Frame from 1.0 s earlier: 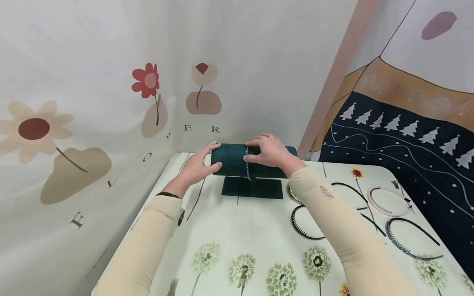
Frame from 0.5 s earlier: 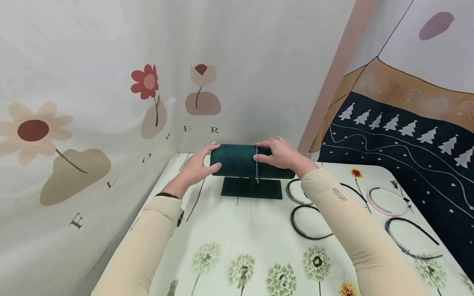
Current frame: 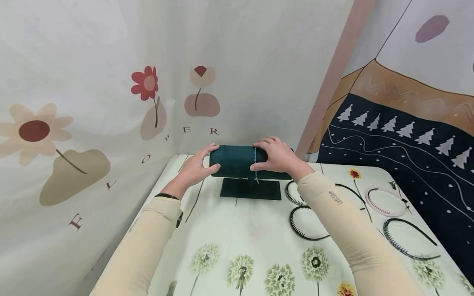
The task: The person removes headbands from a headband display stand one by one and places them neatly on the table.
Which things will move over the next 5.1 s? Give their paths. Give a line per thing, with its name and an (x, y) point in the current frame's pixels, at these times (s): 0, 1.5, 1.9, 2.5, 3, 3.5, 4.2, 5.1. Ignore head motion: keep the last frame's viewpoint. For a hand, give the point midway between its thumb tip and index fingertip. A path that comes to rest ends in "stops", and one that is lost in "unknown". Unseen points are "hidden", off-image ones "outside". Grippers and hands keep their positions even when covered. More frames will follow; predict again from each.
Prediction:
blue toothed headband: (256, 163) (276, 161) (276, 160) (283, 160) (288, 160) (282, 160) (278, 160) (301, 161)
right hand: (245, 157) (267, 159) (267, 160) (273, 157) (281, 154) (277, 152) (273, 157) (297, 156)

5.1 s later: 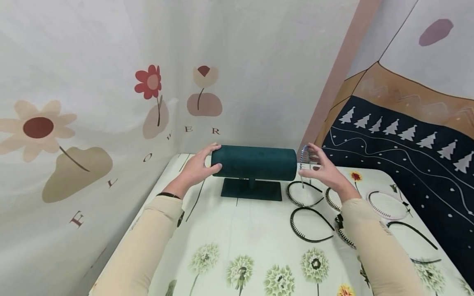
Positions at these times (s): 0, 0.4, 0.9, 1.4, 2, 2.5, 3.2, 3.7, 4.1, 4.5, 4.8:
blue toothed headband: (303, 162) (315, 171) (305, 181) (292, 194) (283, 210) (275, 217) (263, 221) stops
right hand: (299, 157) (310, 165) (300, 178) (288, 192) (277, 206) (268, 214) (254, 218) (250, 218) stops

